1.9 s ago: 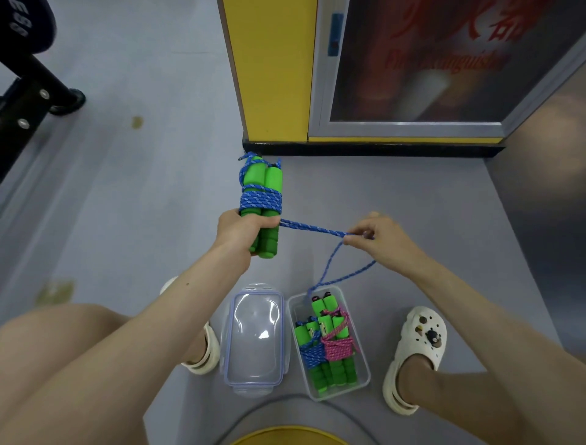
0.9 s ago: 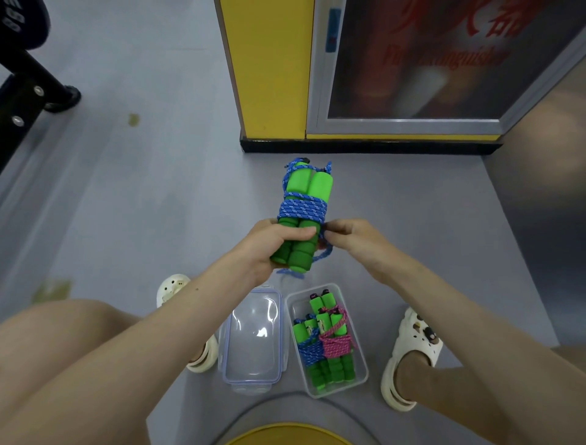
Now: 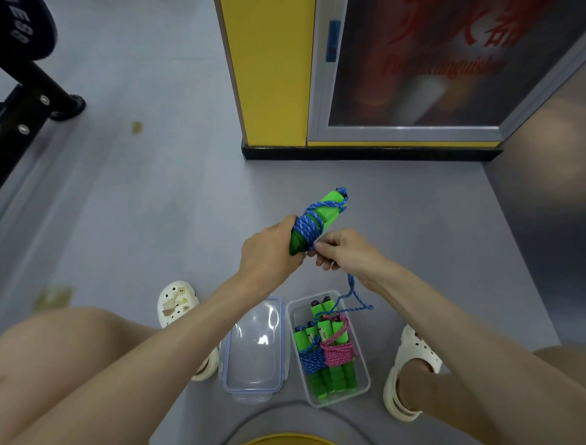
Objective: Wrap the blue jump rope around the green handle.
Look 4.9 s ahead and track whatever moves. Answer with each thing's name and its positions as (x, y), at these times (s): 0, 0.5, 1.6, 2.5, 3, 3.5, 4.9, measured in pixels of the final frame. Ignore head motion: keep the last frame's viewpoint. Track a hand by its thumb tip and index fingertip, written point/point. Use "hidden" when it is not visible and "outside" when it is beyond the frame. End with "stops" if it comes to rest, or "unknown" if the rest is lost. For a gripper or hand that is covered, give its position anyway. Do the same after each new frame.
blue jump rope with green handles: (309, 228) (320, 227) (320, 214) (302, 218) (299, 214) (262, 206) (212, 253)
left hand: (308, 247)/(297, 218) (300, 252)/(309, 208) (328, 232)/(298, 199) (303, 244)/(295, 224) (310, 242)/(305, 230) (269, 236)/(263, 225) (206, 271)/(202, 265)
right hand: (316, 243)/(310, 255) (316, 247)/(307, 260) (320, 224)/(327, 247) (323, 241)/(328, 245) (334, 236)/(325, 234) (370, 271)/(360, 278) (428, 238)/(417, 253)

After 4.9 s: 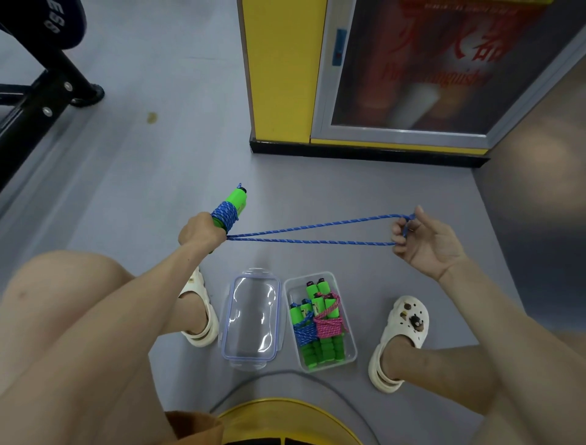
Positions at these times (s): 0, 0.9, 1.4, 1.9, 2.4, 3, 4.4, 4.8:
blue jump rope with green handles: (225, 216) (222, 216) (219, 213) (218, 214) (225, 215) (292, 201) (327, 191) (312, 197)
left hand: (217, 237)/(213, 232) (210, 235)/(209, 230) (210, 234)/(208, 230) (216, 235)/(212, 234) (219, 231)/(215, 229) (294, 223)/(289, 215) (333, 191)/(314, 175) (322, 209)/(310, 200)
right hand: (410, 210)/(400, 222) (402, 220)/(396, 228) (410, 220)/(401, 215) (403, 228)/(401, 228) (443, 224)/(443, 231) (341, 229)/(336, 221) (335, 176)/(347, 191) (327, 192)/(328, 214)

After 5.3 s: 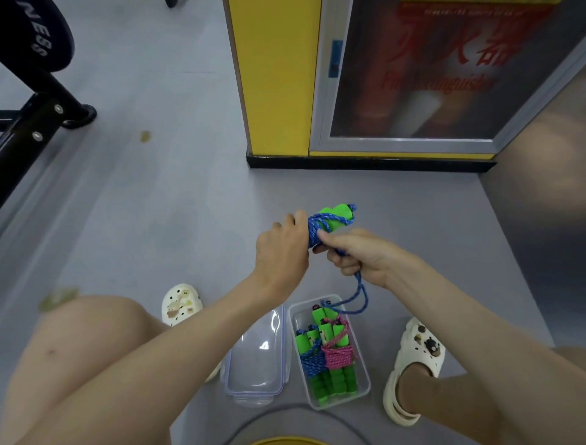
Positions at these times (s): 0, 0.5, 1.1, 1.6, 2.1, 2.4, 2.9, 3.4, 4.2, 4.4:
blue jump rope with green handles: (318, 229) (330, 230) (332, 235) (319, 240) (330, 242) (335, 237) (327, 234) (322, 232) (332, 238) (331, 232)
left hand: (297, 259)/(295, 237) (301, 244)/(310, 228) (338, 253)/(333, 239) (312, 254)/(312, 217) (289, 266)/(315, 227) (343, 240)/(324, 216) (339, 242)/(320, 238) (339, 249)/(311, 232) (335, 264)/(321, 236) (346, 244)/(325, 221)
right hand: (316, 232)/(316, 253) (339, 210)/(335, 246) (350, 215)/(352, 239) (338, 248)/(333, 266) (334, 222)/(328, 258) (340, 221)/(356, 241) (332, 223)/(345, 244) (334, 223)/(338, 251) (327, 219)/(330, 256) (331, 216)/(342, 247)

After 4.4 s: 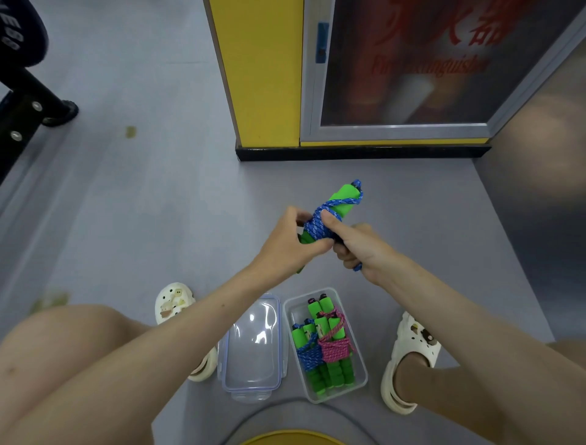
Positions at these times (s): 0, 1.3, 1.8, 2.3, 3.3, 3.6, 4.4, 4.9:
blue jump rope with green handles: (320, 227) (314, 233) (310, 232) (297, 224) (298, 238) stops
left hand: (336, 238)/(314, 215) (307, 251)/(292, 197) (331, 253)/(304, 213) (321, 237)/(290, 210) (321, 257)/(294, 222) (319, 241)/(299, 221) (295, 236)/(297, 224) (292, 236)/(299, 221)
right hand: (319, 210)/(331, 242) (311, 220)/(317, 240) (309, 221)/(317, 241) (321, 223)/(318, 218) (308, 232)/(310, 231) (311, 230)/(314, 229) (308, 228)/(308, 228) (310, 224)/(311, 223)

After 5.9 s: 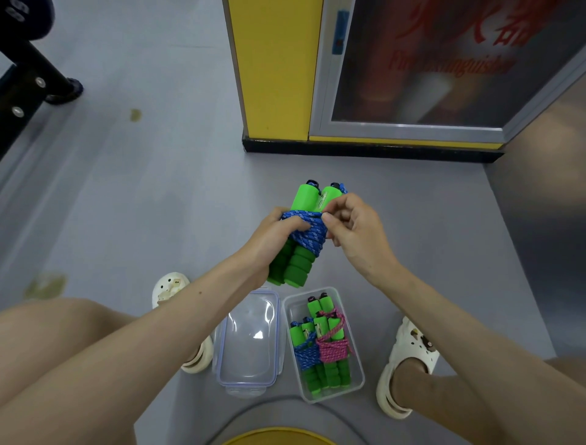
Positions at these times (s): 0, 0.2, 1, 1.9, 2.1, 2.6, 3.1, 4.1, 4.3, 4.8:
blue jump rope with green handles: (306, 232) (307, 232) (306, 235) (299, 250) (304, 242) (303, 237) (304, 225) (309, 219) (316, 221) (326, 232)
left hand: (308, 225)/(305, 216) (304, 230)/(306, 218) (307, 231)/(307, 218) (296, 238)/(295, 232) (301, 232)/(298, 222) (302, 230)/(295, 218) (307, 217)/(293, 205) (314, 213)/(299, 200) (319, 216)/(309, 208) (325, 217)/(323, 199)
right hand: (324, 215)/(325, 213) (324, 211)/(325, 209) (320, 224)/(320, 226) (322, 276)/(322, 264) (321, 252)/(323, 254) (314, 232)/(316, 244) (320, 218)/(320, 218) (328, 215)/(330, 208) (332, 212)/(338, 212) (330, 221)/(345, 223)

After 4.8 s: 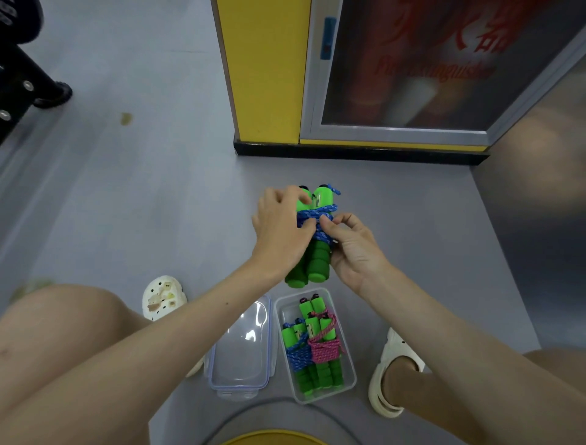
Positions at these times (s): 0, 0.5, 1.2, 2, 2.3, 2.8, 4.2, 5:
blue jump rope with green handles: (314, 231) (311, 248) (305, 259) (307, 268) (303, 261) (295, 275) (301, 261) (299, 260)
left hand: (313, 216)/(311, 199) (308, 227)/(306, 225) (297, 243)/(301, 238) (292, 254)/(295, 251) (290, 247)/(291, 242) (290, 263)/(285, 268) (300, 254)/(291, 256) (299, 246)/(291, 235)
right hand: (317, 220)/(332, 222) (309, 235)/(320, 229) (305, 248)/(313, 241) (304, 265)/(307, 257) (299, 258)/(298, 250) (295, 262)/(298, 257) (303, 254)/(304, 248) (304, 255)/(304, 248)

